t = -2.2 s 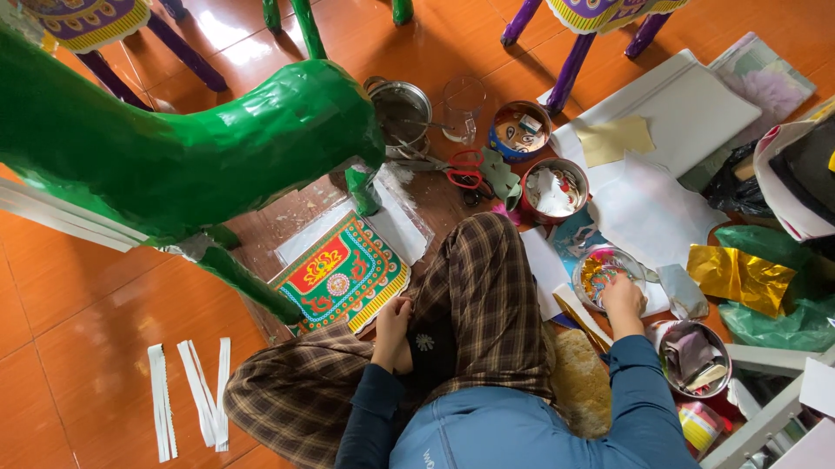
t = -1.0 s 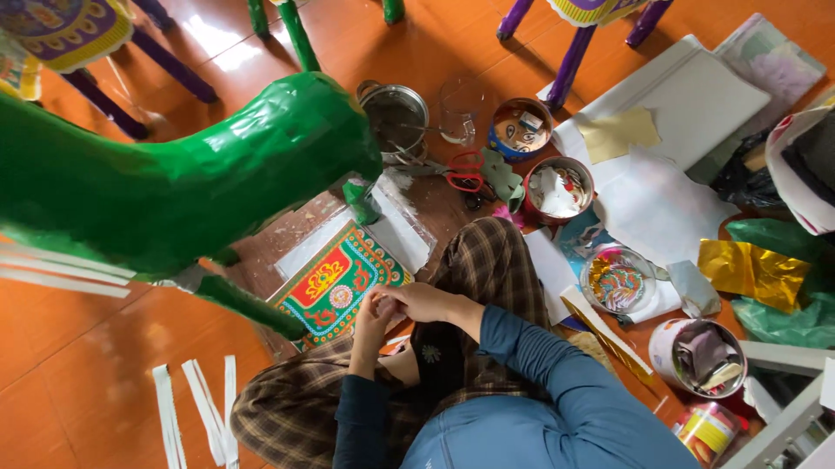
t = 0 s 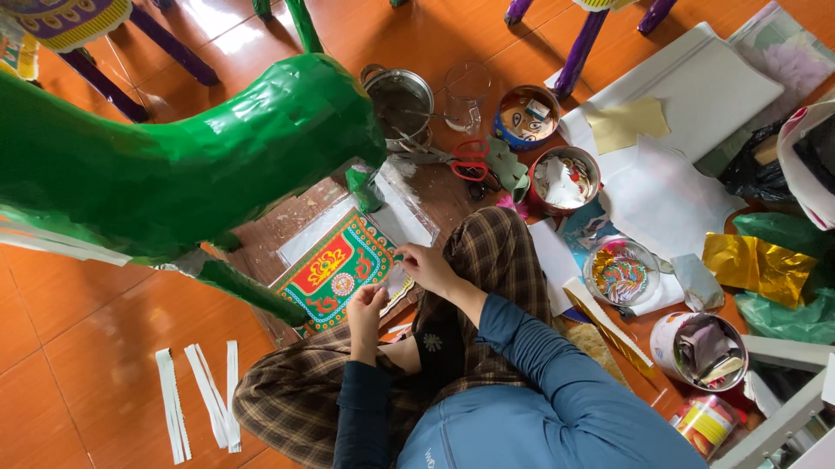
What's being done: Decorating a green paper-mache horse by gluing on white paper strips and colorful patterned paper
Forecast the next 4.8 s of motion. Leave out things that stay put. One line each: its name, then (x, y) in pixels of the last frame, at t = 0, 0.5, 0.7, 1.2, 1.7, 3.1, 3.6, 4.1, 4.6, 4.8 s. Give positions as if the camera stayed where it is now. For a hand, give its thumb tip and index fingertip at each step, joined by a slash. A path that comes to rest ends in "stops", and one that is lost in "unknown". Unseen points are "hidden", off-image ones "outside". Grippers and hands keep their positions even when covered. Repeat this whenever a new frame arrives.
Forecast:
colorful dragon paper cutout with white back: (393, 279) (389, 277) (395, 278) (416, 170) hidden (412, 282) (397, 291) (373, 289) (288, 306) (191, 266)
left hand: (384, 288)/(382, 287) (382, 284)/(379, 282) (387, 283)/(384, 280) (427, 306)/(428, 306) (435, 306)/(437, 304) (403, 296)/(399, 294) (407, 296)/(399, 298) (378, 301)/(372, 308) (297, 315)/(286, 322) (192, 325)/(163, 327)
right hand: (402, 264)/(394, 253) (396, 262)/(400, 261) (398, 268)/(396, 263) (431, 166)/(432, 162) (377, 119)/(384, 126) (414, 274)/(417, 266) (402, 301)/(399, 294) (378, 301)/(382, 291) (297, 297)/(285, 300) (200, 252)/(194, 257)

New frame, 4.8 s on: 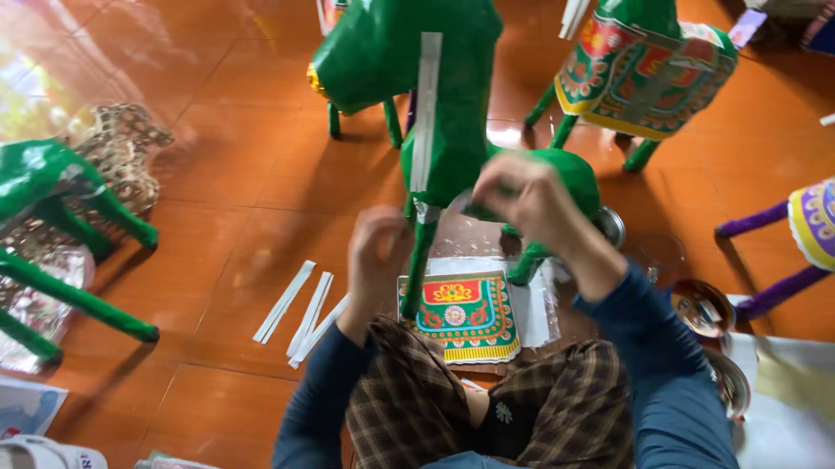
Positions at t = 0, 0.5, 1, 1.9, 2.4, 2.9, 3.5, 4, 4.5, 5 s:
colorful dragon paper cutout with white back: (465, 202) (437, 40) (437, 39) (416, 46) (402, 35) hidden hidden hidden hidden hidden
left hand: (418, 236)/(408, 224) (436, 69)/outside (426, 60)/outside (406, 71)/outside (358, 39)/(345, 13) (301, 261)/(296, 246) (271, 387)/(270, 390) (274, 382)/(268, 374) (317, 341)/(317, 332) (437, 345)/(440, 331)
right hand: (475, 199)/(475, 198) (440, 31)/(455, 25) (439, 27)/outside (438, 20)/outside (512, 121)/(531, 93) (532, 341)/(535, 341) (541, 337)/(542, 327) (543, 332)/(543, 325) (522, 335)/(522, 329) (596, 316)/(596, 313)

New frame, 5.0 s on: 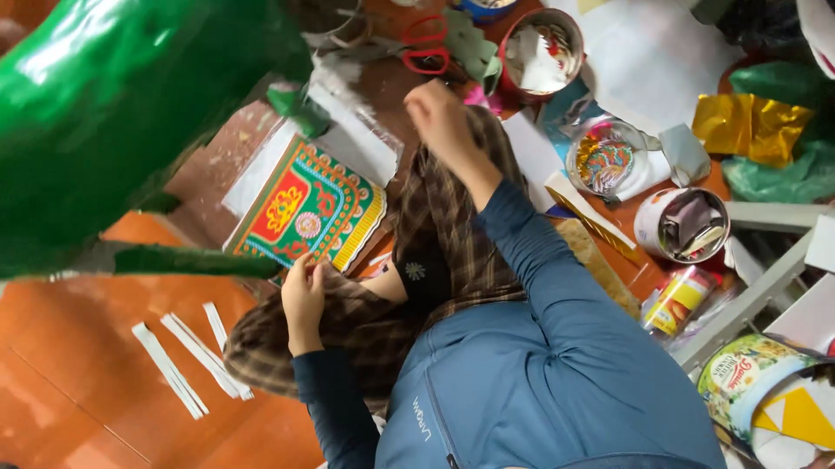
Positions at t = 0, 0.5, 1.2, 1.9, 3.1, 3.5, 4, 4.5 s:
pale green scalloped paper cutout: (471, 46) (471, 46) (467, 63) (471, 54) (522, 14) (542, 44) (529, 50) (448, 126)
left hand: (322, 269)/(312, 255) (335, 279)/(326, 271) (340, 279)/(329, 271) (339, 276)/(328, 269) (340, 274)/(330, 268) (339, 276)/(329, 268) (344, 278)/(334, 269) (391, 215)/(396, 206)
right hand: (410, 106)/(407, 103) (465, 74)/(464, 74) (478, 85)/(481, 84) (487, 56)/(493, 55) (492, 68)/(498, 25) (511, 63)/(517, 32) (488, 69)/(500, 49) (412, 162)/(408, 147)

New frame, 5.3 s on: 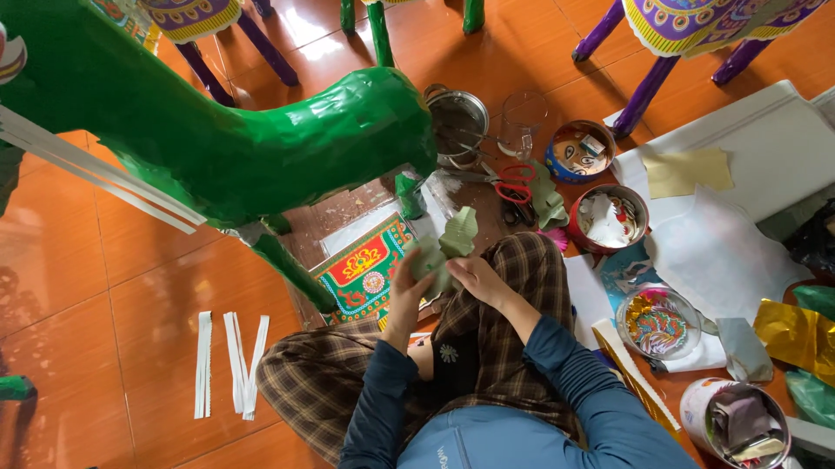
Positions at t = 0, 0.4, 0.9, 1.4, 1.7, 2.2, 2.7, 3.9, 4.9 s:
pale green scalloped paper cutout: (450, 244) (522, 177) (546, 171) (556, 170) (424, 241) (404, 282) (389, 267) (394, 270) (388, 263)
left hand: (434, 274)/(415, 246) (436, 287)/(416, 258) (409, 296)/(408, 288) (409, 292)/(410, 285) (394, 273)/(415, 276) (393, 277)/(384, 267) (378, 266)/(370, 261) (388, 266)/(385, 240) (388, 278)/(380, 267)
right hand: (445, 263)/(444, 261) (516, 207)/(516, 202) (541, 197)/(542, 197) (528, 181)/(538, 187) (414, 275)/(404, 253) (411, 323)/(400, 300) (404, 292)/(400, 284) (409, 283)/(401, 280) (422, 321)/(407, 305)

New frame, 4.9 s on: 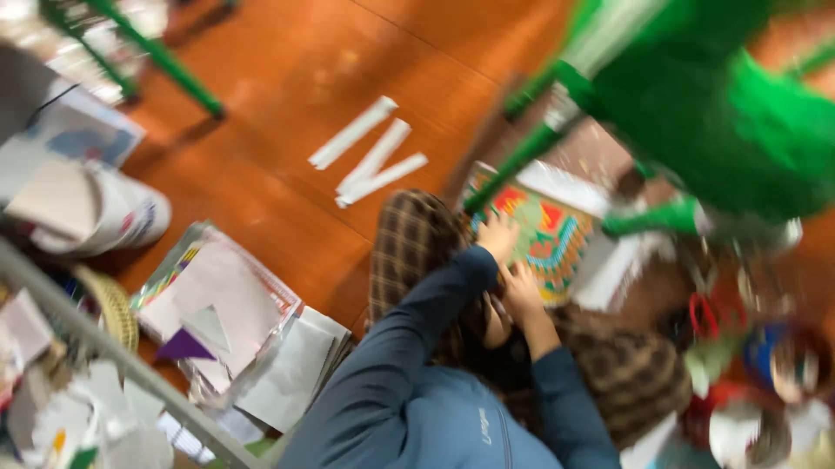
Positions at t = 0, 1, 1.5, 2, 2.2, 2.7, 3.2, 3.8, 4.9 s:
pale green scalloped paper cutout: (526, 228) (517, 207) (518, 209) (515, 209) (525, 226) (531, 225) (532, 228) (530, 231) (515, 230)
left hand: (512, 237)/(517, 223) (508, 232)/(508, 232) (510, 234)/(508, 236) (507, 236)/(505, 240) (507, 248)/(507, 243) (507, 245)/(513, 227) (506, 248)/(510, 232) (509, 247)/(509, 247) (507, 240)/(503, 245)

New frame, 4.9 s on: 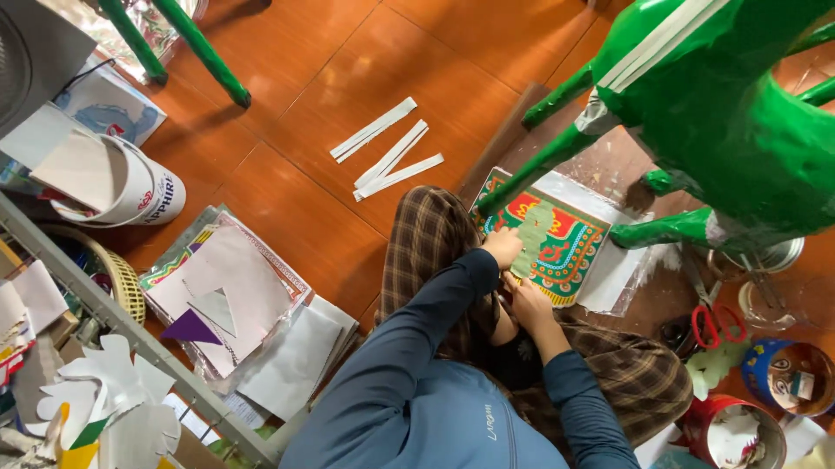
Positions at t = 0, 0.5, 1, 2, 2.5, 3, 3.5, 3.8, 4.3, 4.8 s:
pale green scalloped paper cutout: (531, 236) (531, 231) (533, 233) (557, 248) (567, 271) (645, 242) (671, 199) (665, 188) (675, 185) (697, 169)
green and red patterned saddle paper with yellow fringe: (540, 241) (540, 241) (540, 241) (554, 248) (569, 269) (649, 239) (661, 194) (652, 179) (658, 178) (681, 164)
left hand: (523, 246)/(518, 250) (519, 248)/(514, 252) (519, 255)/(513, 257) (546, 235)/(561, 210) (576, 240)/(577, 229) (580, 199)/(587, 186) (604, 116)/(592, 122) (608, 102)/(591, 113) (613, 97)/(592, 107) (764, 123)/(787, 102)
right hand: (497, 296)/(502, 273) (512, 286)/(501, 273) (510, 286)/(509, 280) (583, 254)/(633, 222) (599, 303)/(658, 250) (761, 263)/(772, 250) (795, 228)/(801, 232) (784, 205)/(779, 215) (795, 197)/(788, 210) (795, 195)/(784, 206)

